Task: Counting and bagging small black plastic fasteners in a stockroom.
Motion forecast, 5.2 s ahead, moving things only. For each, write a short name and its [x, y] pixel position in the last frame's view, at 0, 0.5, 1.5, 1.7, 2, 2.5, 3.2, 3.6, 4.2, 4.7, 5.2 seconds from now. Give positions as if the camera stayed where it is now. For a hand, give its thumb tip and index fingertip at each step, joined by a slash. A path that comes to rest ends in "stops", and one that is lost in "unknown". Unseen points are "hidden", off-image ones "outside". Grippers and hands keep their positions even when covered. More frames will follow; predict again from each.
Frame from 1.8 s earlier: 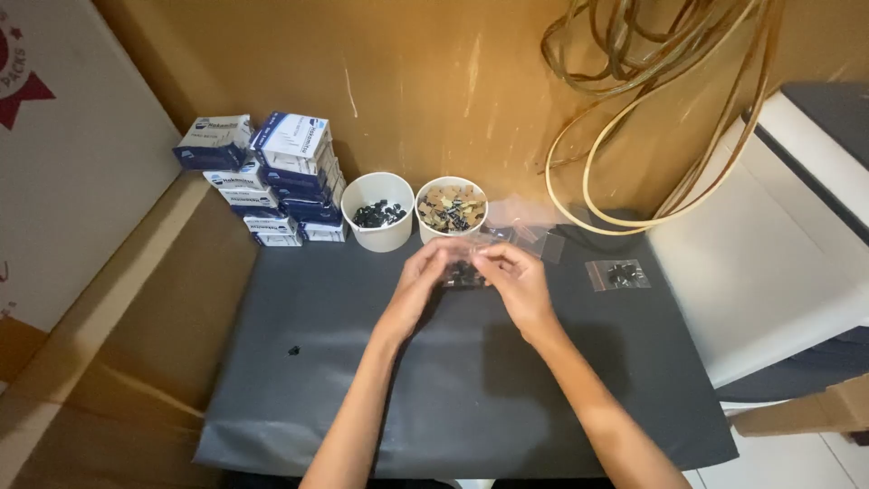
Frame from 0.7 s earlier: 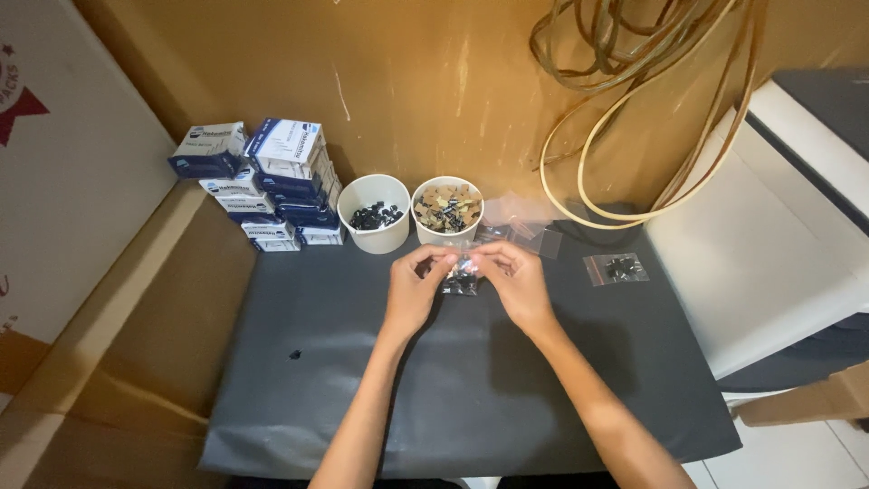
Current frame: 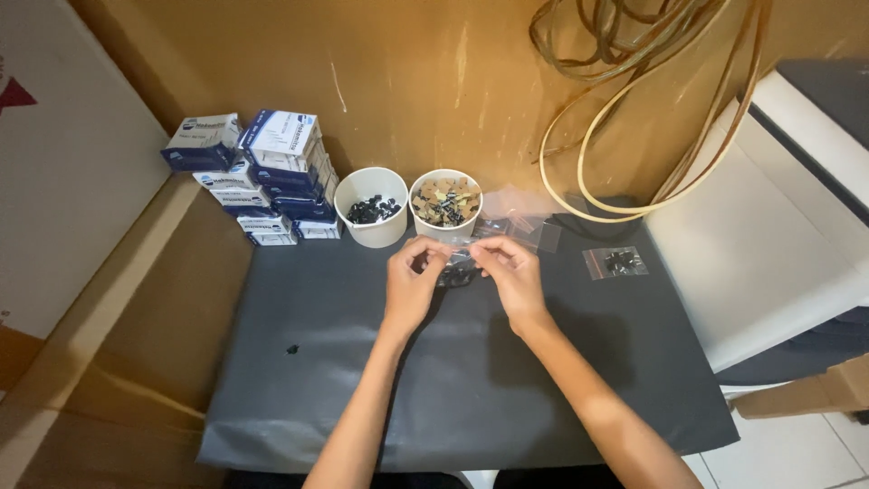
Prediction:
clear zip bag of black fasteners: [458, 265] [459, 265] [463, 271] [466, 274] [469, 273] [464, 268] [550, 264] [639, 283] [639, 286] [642, 284] [624, 288]
left hand: [448, 256]/[454, 256] [457, 254]/[458, 258] [463, 258]/[461, 262] [467, 259]/[464, 262] [469, 260]/[467, 260] [461, 256]/[459, 252] [529, 281]/[539, 275] [614, 308]/[615, 296] [621, 308]/[616, 279] [624, 309]/[620, 277] [572, 284]/[570, 266]
right hand: [473, 252]/[473, 248] [473, 253]/[473, 251] [464, 264]/[466, 257] [471, 263]/[470, 258] [474, 262]/[472, 256] [464, 276]/[465, 259] [544, 278]/[557, 244] [633, 291]/[659, 265] [638, 285]/[655, 274] [640, 283]/[655, 274] [597, 276]/[611, 262]

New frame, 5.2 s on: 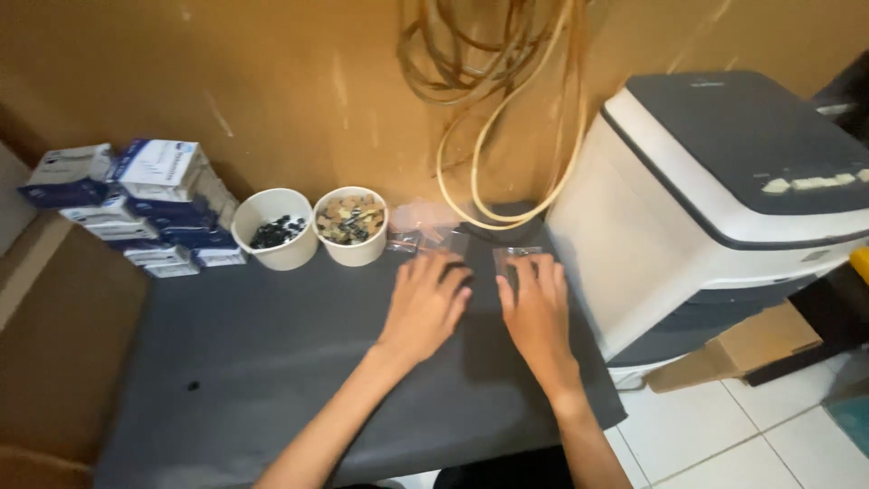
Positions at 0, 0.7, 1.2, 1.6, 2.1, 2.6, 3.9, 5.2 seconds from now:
white paper cup of black fasteners: [276, 228] [270, 231] [270, 239] [249, 273] [227, 292] [217, 290] [214, 292] [248, 290]
left hand: [470, 291]/[469, 273] [238, 253]/[238, 258] [220, 275]/[233, 277] [182, 312]/[180, 303] [168, 327]/[159, 302] [161, 331]/[143, 320] [164, 333]/[143, 333] [163, 328]/[169, 306]
right hand: [497, 280]/[508, 266] [274, 238]/[277, 271] [287, 270]/[285, 287] [269, 302]/[271, 327] [243, 318]/[256, 345] [238, 321]/[249, 323] [230, 325]/[245, 325] [265, 292]/[274, 299]

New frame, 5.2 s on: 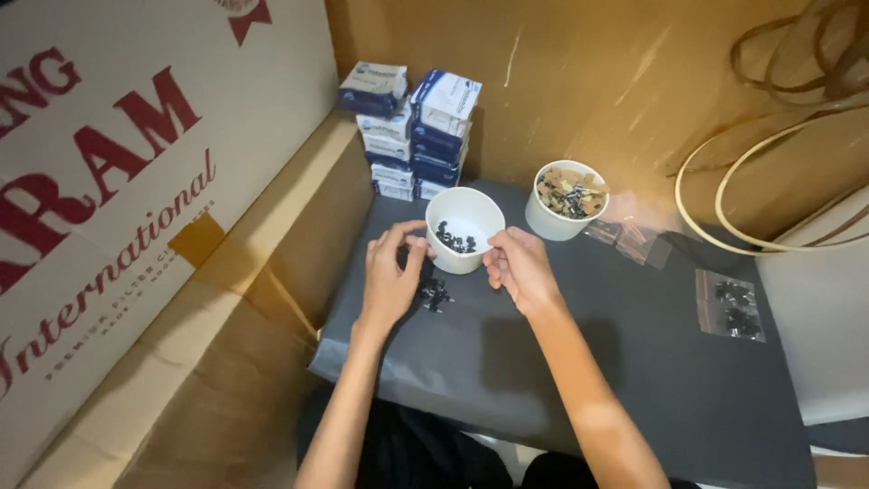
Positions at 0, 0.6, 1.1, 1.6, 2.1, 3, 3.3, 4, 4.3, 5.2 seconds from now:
white paper cup of black fasteners: [463, 230] [494, 186] stops
small black plastic fastener: hidden hidden hidden hidden [443, 299] [565, 317] [568, 322] hidden hidden hidden
small black plastic fastener: hidden hidden hidden hidden [450, 299] [571, 321] stops
left hand: [422, 241]/[429, 224] [467, 225]/[469, 189] [447, 301]/[439, 285] [435, 293]/[436, 291] [443, 306]/[441, 299] [564, 324]/[561, 315] [563, 329]/[559, 323] [554, 316]/[553, 317] [455, 284]/[457, 283] [430, 287]/[422, 289]
right hand: [490, 237]/[497, 246] [504, 223]/[501, 211] [457, 311]/[452, 291] [453, 301]/[451, 296] [459, 304]/[459, 300] [578, 330]/[577, 323] [582, 333]/[581, 324] [588, 313]/[578, 305] [505, 296]/[493, 289] [449, 291]/[445, 285]

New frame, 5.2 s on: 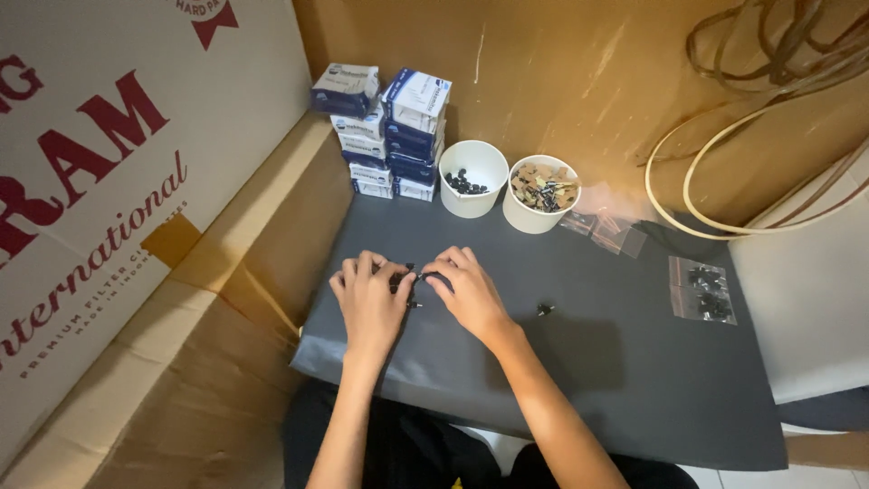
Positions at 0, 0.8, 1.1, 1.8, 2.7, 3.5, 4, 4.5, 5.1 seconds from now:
small black plastic fastener: [410, 272] [540, 295] [547, 303] [545, 307] hidden hidden hidden hidden hidden
small black plastic fastener: [424, 276] [550, 293] [561, 301] [563, 304] hidden hidden hidden hidden hidden
small black plastic fastener: hidden hidden hidden hidden [409, 266] [513, 293] [533, 308] stops
small black plastic fastener: hidden hidden hidden hidden [418, 279] [549, 283] [561, 302] stops
left hand: [411, 278]/[404, 279] [537, 301]/[531, 299] [546, 309]/[539, 306] [537, 308]/[538, 309] [408, 270]/[411, 267] [503, 299]/[505, 300] [519, 308]/[518, 306] [520, 312]/[519, 315] [520, 311]/[514, 316]
right hand: [430, 281]/[426, 275] [553, 297]/[552, 293] [567, 307]/[560, 301] [572, 311]/[562, 304] [424, 287]/[417, 278] [553, 290]/[550, 283] [568, 310]/[565, 301] stops

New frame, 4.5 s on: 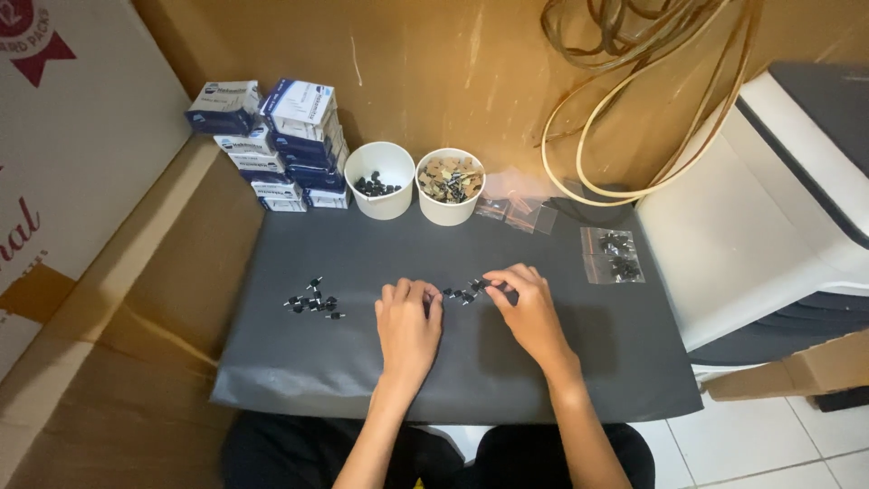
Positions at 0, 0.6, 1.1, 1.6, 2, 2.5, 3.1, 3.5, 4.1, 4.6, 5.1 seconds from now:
small black plastic fastener: hidden hidden hidden hidden hidden hidden hidden [333, 320] [422, 294] [454, 301] [453, 300]
small black plastic fastener: hidden hidden hidden hidden hidden hidden hidden [331, 303] [441, 275] [462, 284] [462, 284]
left hand: [438, 300]/[436, 304] [438, 300]/[433, 306] [443, 300]/[440, 293] [442, 298]/[441, 295] [442, 300]/[440, 299] [441, 300]/[438, 303] [317, 324]/[319, 319] [334, 330]/[331, 323] [420, 301]/[414, 300] [454, 309]/[450, 306] [449, 309]/[448, 308]
right hand: [488, 290]/[482, 279] [486, 291]/[478, 284] [485, 291]/[478, 283] [475, 293]/[470, 290] [454, 297]/[450, 293] [467, 290]/[460, 288] [351, 300]/[339, 299] [338, 305]/[334, 305] [445, 281]/[437, 275] [466, 291]/[458, 284] [466, 289]/[459, 286]

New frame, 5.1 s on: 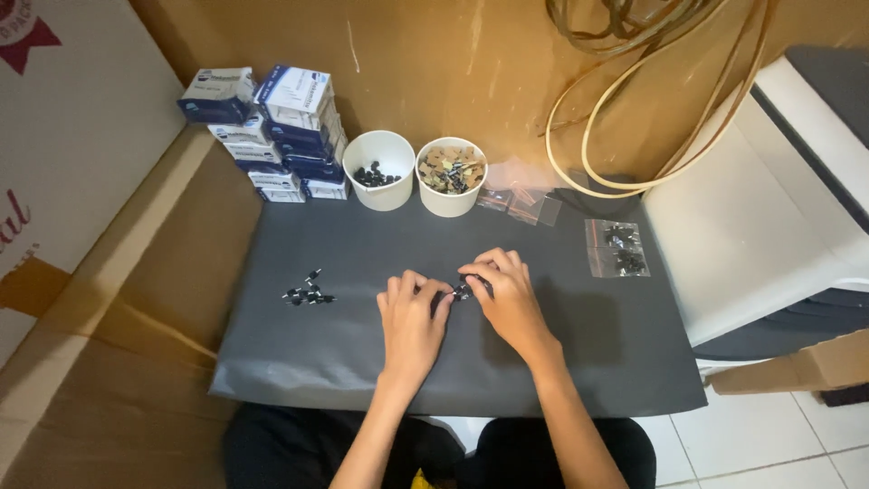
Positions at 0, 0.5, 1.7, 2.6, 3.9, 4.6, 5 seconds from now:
clear zip bag with red seal: hidden hidden hidden hidden [500, 170] [472, 220] [461, 237]
small black plastic fastener: hidden hidden [355, 264] [443, 280] hidden hidden hidden
small black plastic fastener: hidden hidden [385, 280] [454, 278] hidden hidden hidden
left hand: [450, 301]/[448, 300] [342, 282]/[345, 283] [352, 269]/[352, 268] [439, 287]/[441, 281] [496, 220]/[491, 209] [473, 267]/[448, 212] [465, 266]/[447, 211]
right hand: [466, 281]/[459, 278] [379, 286]/[374, 280] [382, 289]/[383, 282] [458, 283]/[455, 279] [521, 170]/[515, 178] [500, 207]/[493, 218] [465, 236]/[462, 226]

